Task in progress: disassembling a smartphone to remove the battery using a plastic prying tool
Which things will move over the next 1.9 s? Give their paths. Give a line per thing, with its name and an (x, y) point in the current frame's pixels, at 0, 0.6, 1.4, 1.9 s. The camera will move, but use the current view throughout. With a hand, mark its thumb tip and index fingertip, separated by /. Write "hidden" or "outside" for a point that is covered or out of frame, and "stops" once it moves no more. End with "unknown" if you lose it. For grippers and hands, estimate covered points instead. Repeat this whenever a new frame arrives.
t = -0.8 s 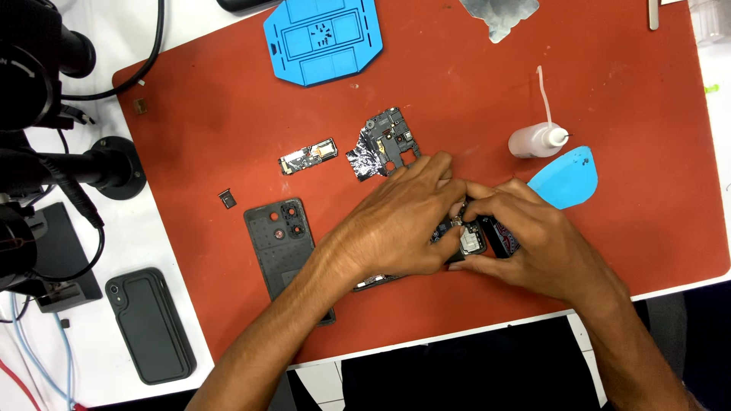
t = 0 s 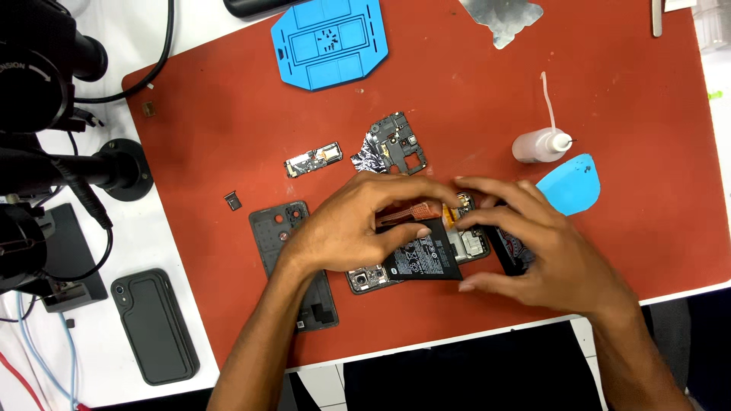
black phone battery: (420, 251) (413, 252) (522, 217) (507, 250)
opened smartphone body: (416, 247) (398, 247) (397, 240) (397, 240)
left hand: (426, 235)/(455, 216) (394, 246)/(400, 201) (363, 281)/(351, 227) (364, 279)/(347, 223)
right hand: (458, 286)/(455, 232) (448, 258)/(445, 239) (562, 226)/(555, 206) (551, 251)/(536, 235)

